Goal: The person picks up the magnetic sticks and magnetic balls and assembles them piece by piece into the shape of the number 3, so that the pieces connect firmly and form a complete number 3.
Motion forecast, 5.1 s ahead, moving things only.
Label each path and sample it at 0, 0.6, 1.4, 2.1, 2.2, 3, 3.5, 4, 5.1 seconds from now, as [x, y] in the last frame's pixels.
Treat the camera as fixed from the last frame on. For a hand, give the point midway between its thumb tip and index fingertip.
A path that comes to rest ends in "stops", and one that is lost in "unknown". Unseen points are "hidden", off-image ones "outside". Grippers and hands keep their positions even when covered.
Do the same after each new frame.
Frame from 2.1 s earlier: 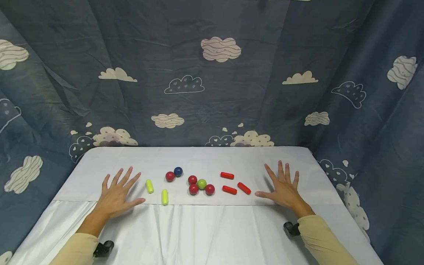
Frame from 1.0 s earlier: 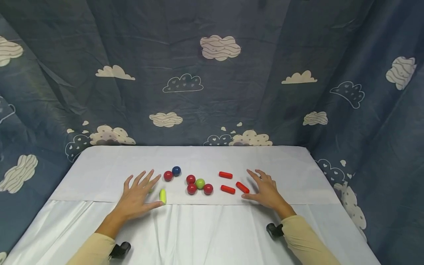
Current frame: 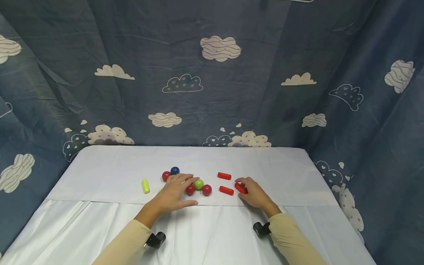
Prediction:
red magnetic stick: [241, 188] [241, 188] [238, 192] [220, 204] [218, 206] [211, 212] [203, 220] [196, 229] [193, 237]
left hand: [204, 190] [218, 195] [219, 200] [216, 203] [216, 205] [212, 213] [205, 220] [199, 228] [196, 235]
right hand: [242, 187] [244, 187] [242, 192] [225, 204] [223, 206] [216, 213] [211, 221] [204, 229] [203, 236]

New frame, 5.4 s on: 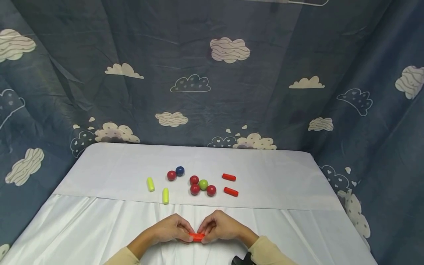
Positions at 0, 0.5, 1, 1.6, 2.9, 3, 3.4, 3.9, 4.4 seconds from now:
red magnetic ball: [211, 191] [211, 191] [211, 191] [211, 191] [209, 203] [209, 203] [211, 203] [216, 206] [218, 211]
right hand: [207, 236] [215, 216] [219, 192] [216, 190] [213, 204] [212, 204] [213, 202] [217, 204] [219, 209]

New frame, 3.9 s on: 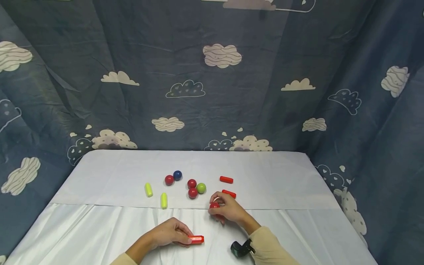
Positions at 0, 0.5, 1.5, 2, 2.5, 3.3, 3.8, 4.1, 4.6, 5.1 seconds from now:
red magnetic ball: [214, 208] [216, 213] [212, 236] stops
left hand: [199, 238] [199, 238] [199, 238] [200, 237] [198, 236] [174, 185] [178, 178] [179, 178] stops
right hand: [215, 206] [217, 211] [216, 236] stops

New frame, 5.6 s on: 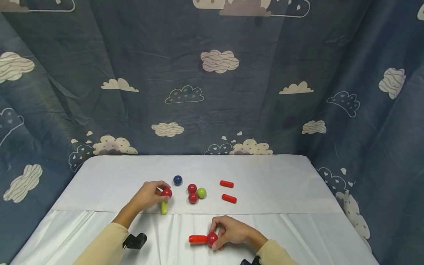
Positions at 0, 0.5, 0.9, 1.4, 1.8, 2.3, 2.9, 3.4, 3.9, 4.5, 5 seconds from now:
red magnetic ball: [167, 194] [171, 209] [177, 226] [180, 238] stops
left hand: [176, 193] [180, 209] [187, 225] [190, 237] [191, 240] [192, 241] [197, 242] [204, 238] stops
right hand: [218, 238] [217, 239] [217, 238] [217, 239] [217, 239] [216, 240] [216, 240] [216, 239] [215, 239] [227, 210] [234, 197]

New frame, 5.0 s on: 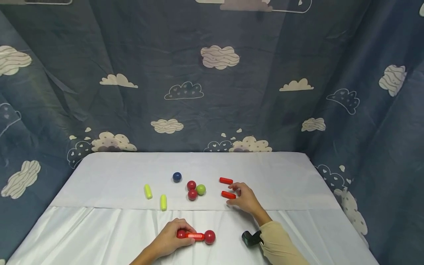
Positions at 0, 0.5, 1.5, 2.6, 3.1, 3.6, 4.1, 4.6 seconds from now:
red magnetic stick: [229, 195] [228, 195] [228, 196] [215, 213] [211, 217] [210, 220] stops
right hand: [233, 194] [232, 194] [231, 196] [218, 209] [215, 213] [213, 216] [213, 215] [214, 211]

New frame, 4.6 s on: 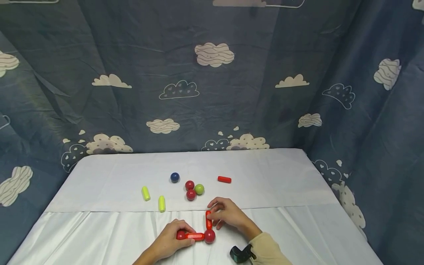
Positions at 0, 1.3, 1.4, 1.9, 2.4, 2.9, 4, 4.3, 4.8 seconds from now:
green magnetic ball: [199, 189] [199, 190] [199, 190] [200, 190] [203, 189] [208, 191] [208, 203] [208, 204] [207, 207]
right hand: [213, 210] [204, 189] [204, 189] [204, 190] [207, 187] [210, 189] [213, 198] [213, 200] [212, 202]

